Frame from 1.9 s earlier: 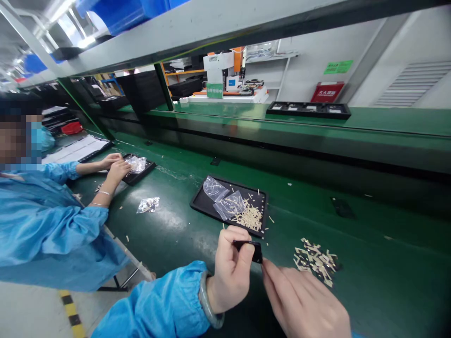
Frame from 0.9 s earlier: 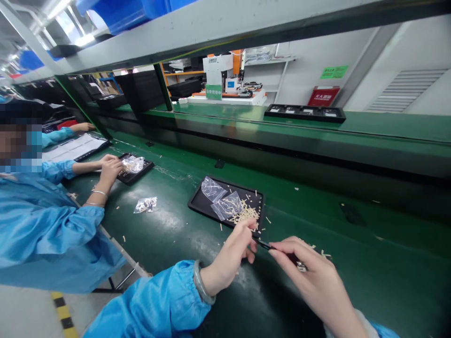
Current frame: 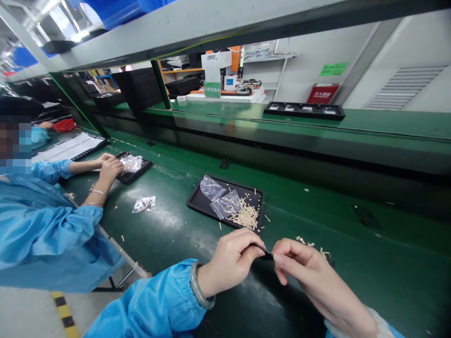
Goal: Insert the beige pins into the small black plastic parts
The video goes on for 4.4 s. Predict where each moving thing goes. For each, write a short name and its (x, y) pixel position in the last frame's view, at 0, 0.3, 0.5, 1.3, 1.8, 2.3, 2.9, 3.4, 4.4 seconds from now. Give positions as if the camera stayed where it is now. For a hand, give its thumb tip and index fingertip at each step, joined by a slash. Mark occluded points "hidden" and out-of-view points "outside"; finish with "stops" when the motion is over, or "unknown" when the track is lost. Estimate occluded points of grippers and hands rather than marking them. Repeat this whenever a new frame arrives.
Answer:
small black plastic plate: (264, 253) (266, 254) (267, 256) (267, 233) (342, 207) stops
left hand: (261, 247)/(268, 254) (258, 248)/(269, 254) (256, 250)/(270, 255) (258, 253)/(272, 243) (264, 257)/(274, 251) (268, 262)/(272, 260) (289, 250)/(288, 250) (276, 239)/(283, 236) (259, 237)/(267, 236)
right hand: (273, 250)/(277, 266) (272, 254)/(277, 268) (269, 253)/(278, 268) (281, 238)/(273, 232) (313, 215)/(309, 210) unknown

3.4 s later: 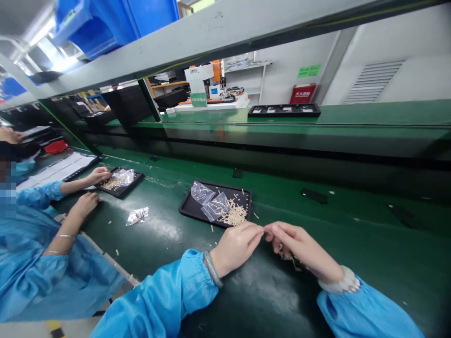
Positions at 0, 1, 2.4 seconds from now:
left hand: (261, 234)/(267, 231) (244, 234)/(251, 232) (232, 220)/(235, 223)
right hand: (270, 225)/(266, 234) (250, 233)/(248, 232) (244, 218)/(245, 221)

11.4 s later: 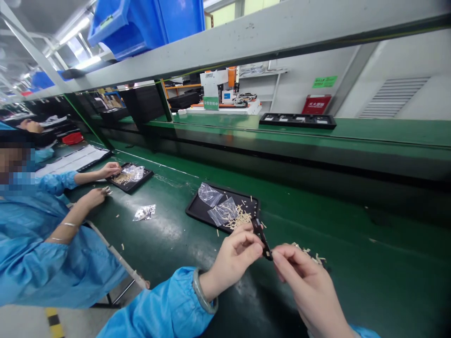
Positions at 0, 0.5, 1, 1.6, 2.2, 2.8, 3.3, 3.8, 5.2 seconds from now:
small black plastic plate: (261, 238) (262, 240) (259, 240) (254, 237) (254, 241) (255, 237) (265, 248) (264, 252) (268, 244)
left hand: (262, 245)/(264, 253) (267, 252)/(265, 260) (265, 252)/(261, 258) (263, 250)/(249, 244) (256, 251)/(251, 253) (261, 247)/(257, 234) (264, 243)/(263, 245) (264, 249)/(264, 250) (253, 245)/(266, 233)
right hand: (273, 252)/(272, 264) (272, 255)/(272, 268) (269, 255)/(272, 272) (272, 253)/(268, 260) (273, 263)/(268, 259) (277, 260)/(265, 244) (272, 256)/(267, 252) (269, 257)/(270, 264) (280, 244)/(278, 256)

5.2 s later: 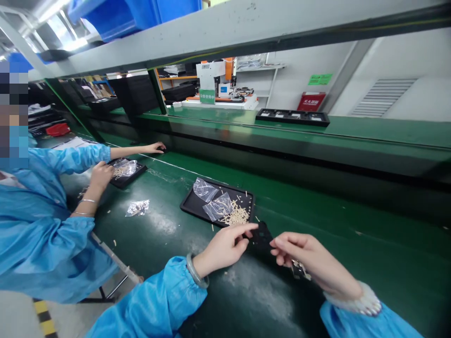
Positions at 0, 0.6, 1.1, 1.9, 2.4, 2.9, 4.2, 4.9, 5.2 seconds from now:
small black plastic plate: (262, 238) (330, 203) stops
pile of small beige and black pins: (300, 269) (300, 269) (297, 254) (319, 270) (314, 270) (314, 270) (309, 265) (309, 265) (314, 265)
left hand: (247, 239)/(260, 227) (253, 244)/(261, 244) (266, 267)/(270, 268) (296, 276)/(295, 268) (283, 262)/(281, 265) (288, 270)/(288, 262) (291, 273)/(290, 268) (298, 286)/(293, 285) (295, 274)/(295, 273)
right hand: (273, 238)/(271, 249) (316, 215)/(312, 219) (303, 265)/(303, 257) (319, 265)/(308, 260) (311, 271)/(309, 275) (312, 263)/(308, 270) (309, 271)/(302, 268) (338, 265)/(327, 258) (322, 269)/(313, 261)

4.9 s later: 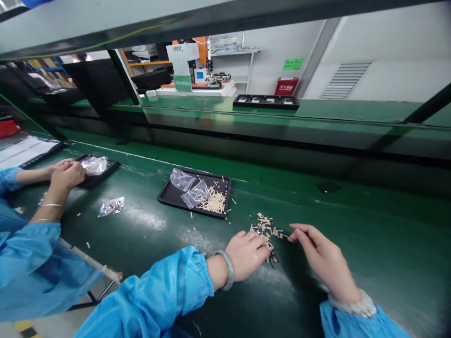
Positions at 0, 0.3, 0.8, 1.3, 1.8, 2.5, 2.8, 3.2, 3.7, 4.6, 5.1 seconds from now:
left hand: (268, 255)/(264, 254) (264, 245)/(265, 244) (262, 241)/(270, 238) (263, 240)/(269, 240) (258, 233)/(259, 237) (256, 235)/(259, 234) (261, 248)/(259, 243) (257, 236)/(261, 235) (260, 236)/(258, 237) (255, 233)/(261, 235) (251, 227)/(257, 226)
right hand: (297, 231)/(290, 227) (285, 236)/(279, 231) (266, 245)/(264, 245) (273, 238)/(275, 254) (272, 241)/(267, 246) (270, 241)/(268, 243) (268, 244)/(265, 242) (279, 236)/(273, 236) (269, 245)/(268, 247) (267, 262)/(268, 241) (260, 254)/(254, 249)

